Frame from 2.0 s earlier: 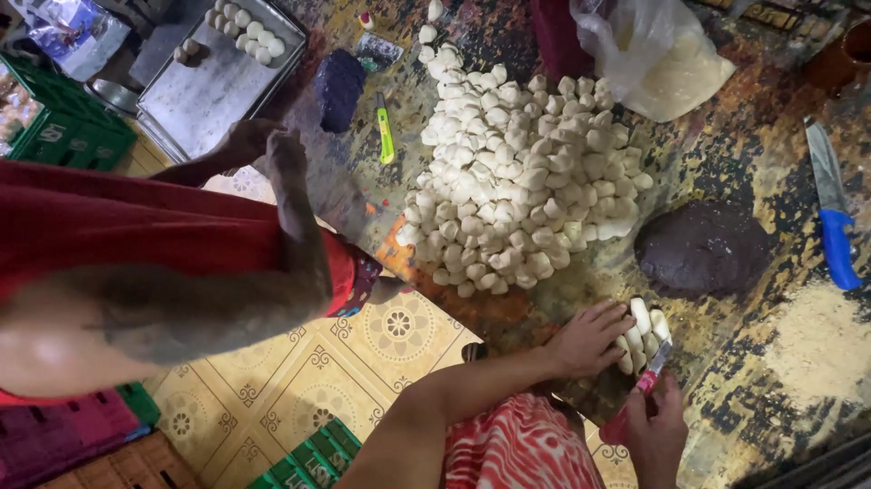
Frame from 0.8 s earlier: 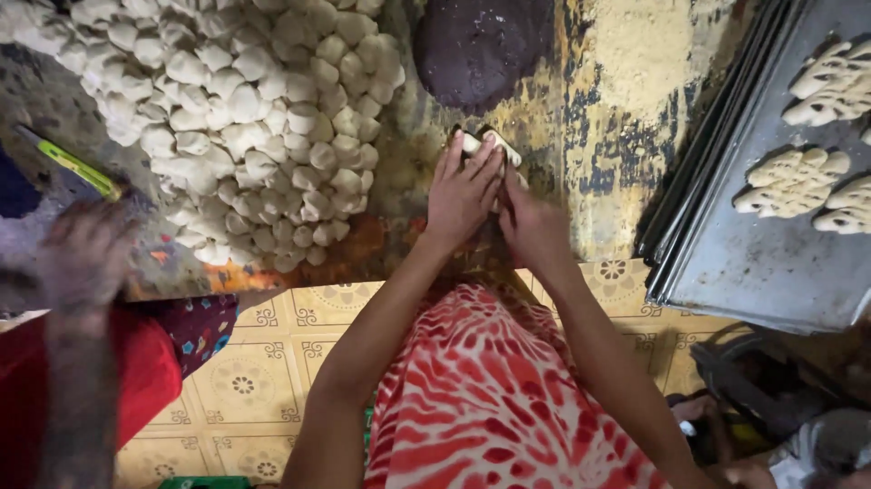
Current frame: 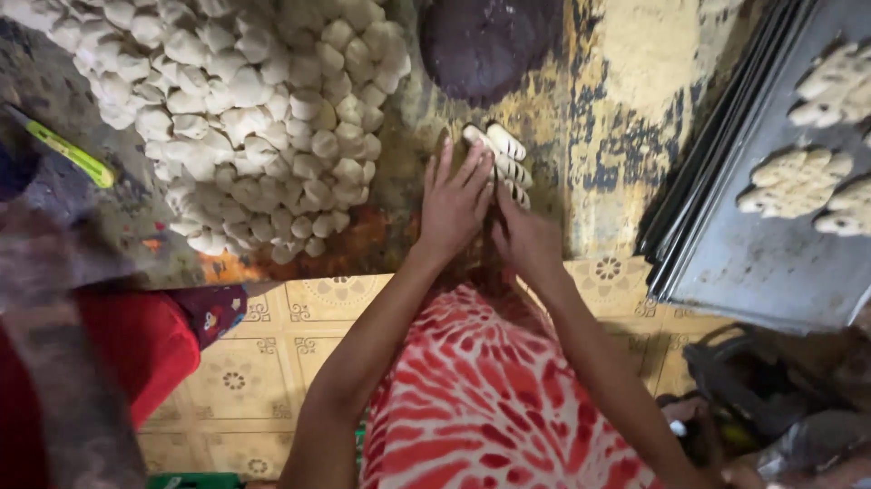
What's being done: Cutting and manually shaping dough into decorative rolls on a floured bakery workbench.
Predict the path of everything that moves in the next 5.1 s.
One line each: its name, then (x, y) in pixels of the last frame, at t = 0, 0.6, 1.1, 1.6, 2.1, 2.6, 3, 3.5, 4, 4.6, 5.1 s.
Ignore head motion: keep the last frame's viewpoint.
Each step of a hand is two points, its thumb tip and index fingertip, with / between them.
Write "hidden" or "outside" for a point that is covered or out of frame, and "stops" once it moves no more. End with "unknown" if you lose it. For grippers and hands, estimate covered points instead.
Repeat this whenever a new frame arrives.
red and pink box cutter: hidden hidden hidden (523, 256) (597, 195) stops
scored cluster of dough rolls: (502, 162) (502, 162) (502, 162) (502, 162) (502, 174) (537, 203) (575, 167) (637, 35) (680, 17) (746, 264) (736, 262)
left hand: (491, 184)/(492, 156) (483, 177)/(484, 148) (473, 176)/(478, 151) (479, 193)/(476, 162) (473, 185)/(506, 124) (530, 218)/(561, 183) (586, 143)/(605, 147) (664, 100)/(709, 53) (719, 10)/outside (809, 264)/(819, 248) (528, 156)/(527, 144)
right hand: (493, 232)/(496, 191) (488, 232)/(490, 190) (472, 201)/(475, 166) (515, 260)/(518, 247) (487, 244)/(546, 167) (518, 236)/(537, 200) (594, 193)/(645, 171) (592, 256)/(616, 239) (625, 238)/(640, 214) (730, 300)/(751, 289) (594, 239)/(613, 211)

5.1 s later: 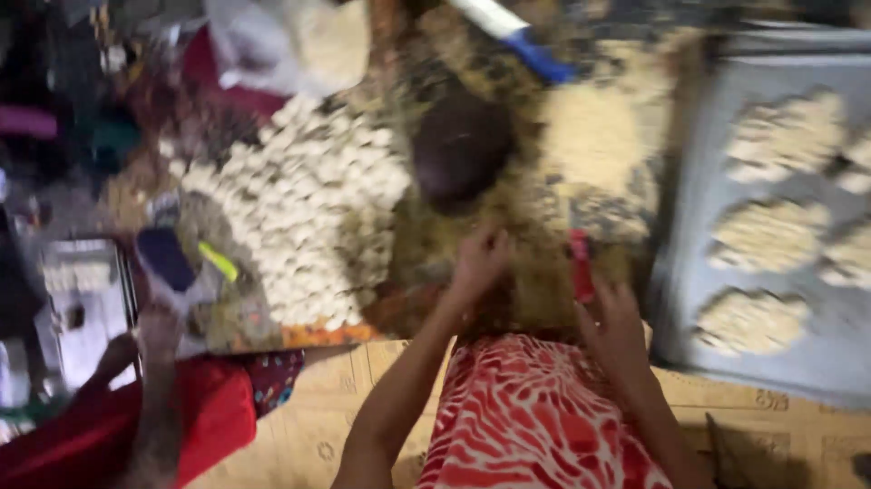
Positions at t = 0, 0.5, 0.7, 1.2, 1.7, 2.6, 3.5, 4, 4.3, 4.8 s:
red and pink box cutter: (581, 262) (585, 235) (570, 250) stops
small white dough piece: hidden (407, 138) (418, 171) (463, 264) (492, 255) (499, 263) (498, 263) (499, 263) (493, 270) (477, 269)
left hand: (504, 237)/(503, 227) (392, 144)/(391, 137) (409, 172)/(402, 160) (454, 263)/(458, 256) (486, 253)/(492, 249) (484, 268)/(483, 262) (484, 271)/(482, 246) (488, 275)/(488, 256) (487, 281)/(488, 260) (454, 264)/(444, 237)
right hand: (572, 302)/(588, 276) (573, 237)/(583, 217) (517, 200)/(518, 181) (498, 168)/(502, 160) (494, 272)/(489, 257) (494, 276)/(501, 263) (493, 278)/(486, 255) (493, 276)/(496, 258) (489, 282)/(487, 265) (470, 278)/(479, 278)

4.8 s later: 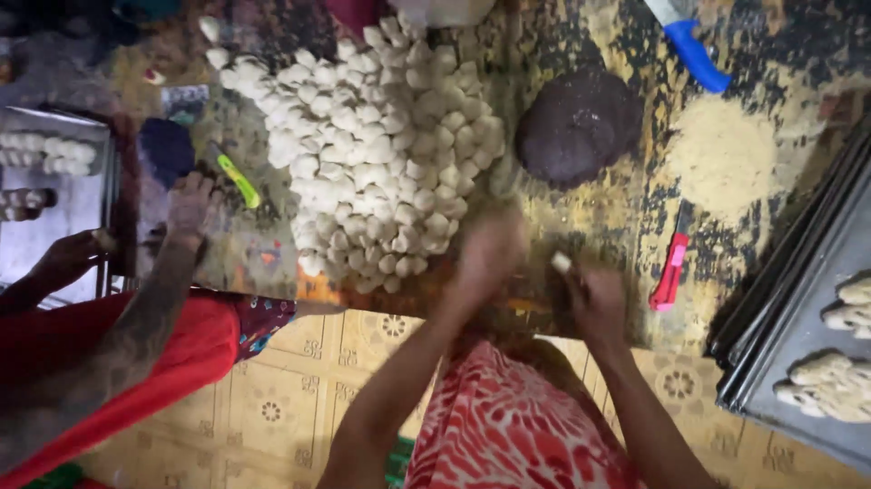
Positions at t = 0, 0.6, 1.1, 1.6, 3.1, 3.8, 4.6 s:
small white dough piece: (561, 262) (563, 223) stops
small white dough piece: hidden hidden (502, 212) (492, 225) (556, 282) (561, 280) (546, 288)
small white dough piece: hidden hidden (484, 199) (461, 175) (497, 226) stops
left hand: (535, 251)/(533, 218) (460, 123)/(453, 111) (486, 192)/(481, 178) (459, 189)/(448, 174) (544, 285)/(551, 271) (552, 290)/(557, 273) (548, 297)/(545, 286)
right hand: (563, 271)/(573, 274) (633, 156)/(645, 135) (609, 175)/(621, 176) (501, 249)/(509, 223) (551, 290)/(559, 268) (561, 291)/(575, 269) (550, 301)/(553, 289)

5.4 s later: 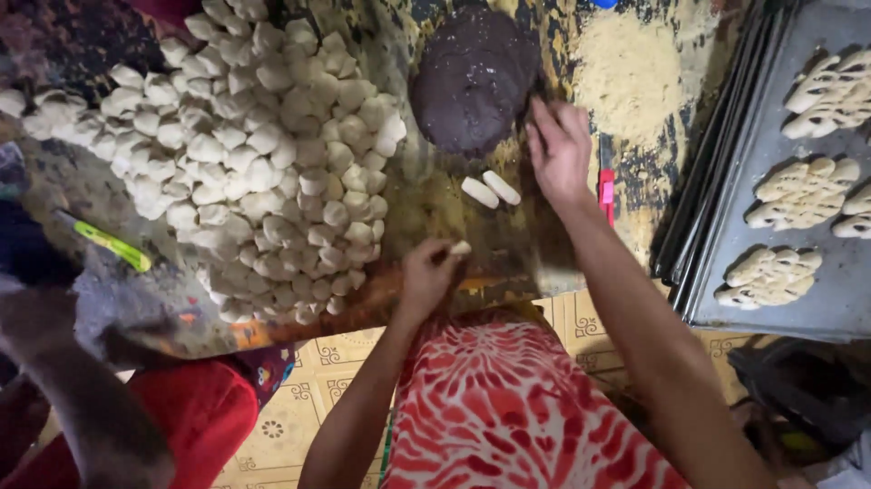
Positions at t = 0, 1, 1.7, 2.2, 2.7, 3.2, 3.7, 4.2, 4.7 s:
small white dough piece: (460, 249) (484, 258) (493, 252) (484, 262) (488, 258) (494, 270) (493, 264) (486, 272) (486, 216)
left hand: (460, 256)/(454, 245) (494, 281)/(487, 287) (496, 265)/(486, 240) (482, 255)/(485, 252) (485, 269)/(474, 240) (490, 282)/(490, 267) (497, 274)/(493, 252) (489, 280)/(486, 264) (437, 222)/(437, 224)
right hand: (529, 124)/(532, 106) (511, 275)/(493, 249) (504, 254)/(498, 239) (494, 274)/(488, 265) (487, 269)/(497, 254) (504, 277)/(495, 264) (500, 275)/(494, 259) (492, 281)/(490, 273) (502, 242)/(512, 227)

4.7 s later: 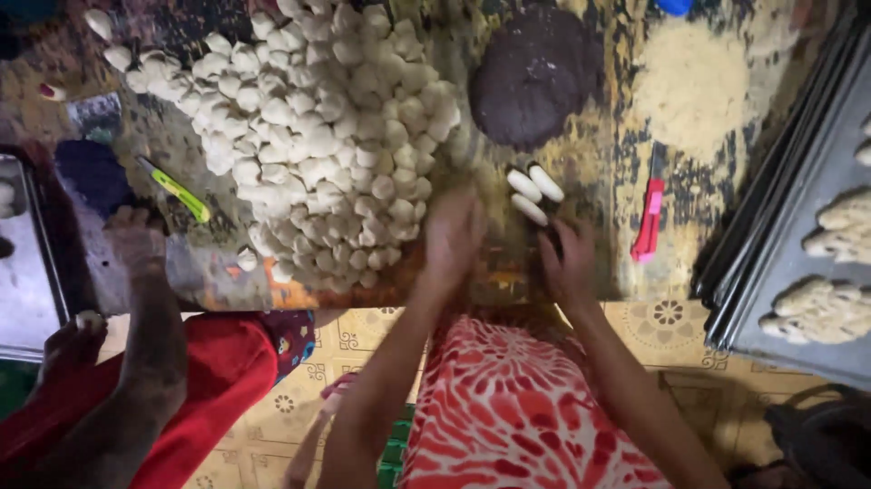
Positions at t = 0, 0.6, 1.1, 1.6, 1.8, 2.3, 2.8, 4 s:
small white dough piece: hidden (466, 217) (512, 262) (521, 246) (524, 246) (526, 255) (519, 246) (555, 230)
left hand: (481, 205)/(480, 208) (465, 221)/(471, 189) (510, 272)/(508, 254) (537, 264)/(530, 256) (522, 251)/(517, 242) (523, 273)/(526, 254) (517, 257)/(514, 239) (532, 236)/(539, 220)
right hand: (542, 235)/(553, 222) (576, 113)/(588, 83) (561, 168)/(563, 161) (526, 280)/(523, 254) (551, 266)/(539, 257) (524, 276)/(529, 256) (520, 254)/(526, 242) (564, 243)/(569, 244)

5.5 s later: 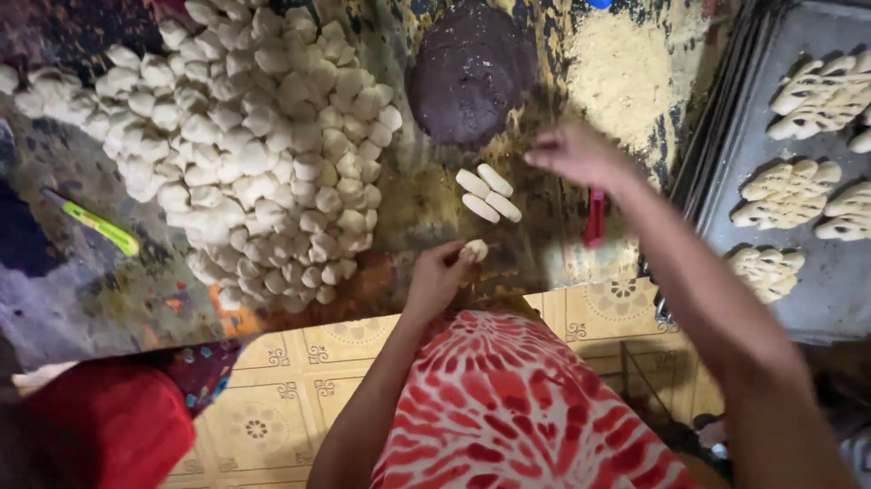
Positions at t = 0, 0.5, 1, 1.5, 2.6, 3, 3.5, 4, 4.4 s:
small white dough piece: (474, 250) (477, 251) (471, 258) (476, 252) (467, 263) (482, 230) stops
small white dough piece: hidden hidden hidden hidden hidden hidden (302, 170) (433, 268) (478, 260)
left hand: (476, 256)/(470, 244) (490, 263)/(485, 249) (480, 253)/(482, 249) (472, 262)/(465, 237) (475, 270)/(468, 258) (458, 281)/(448, 254) (337, 203)/(325, 186) (446, 280)/(435, 259) (484, 266)/(479, 254)
right hand: (525, 158)/(531, 156) (497, 278)/(488, 251) (470, 249)/(473, 242) (478, 256)/(485, 247) (471, 277)/(468, 271) (485, 240)/(490, 229) (498, 160)/(499, 153) (484, 154)/(486, 147) (506, 261)/(503, 247)

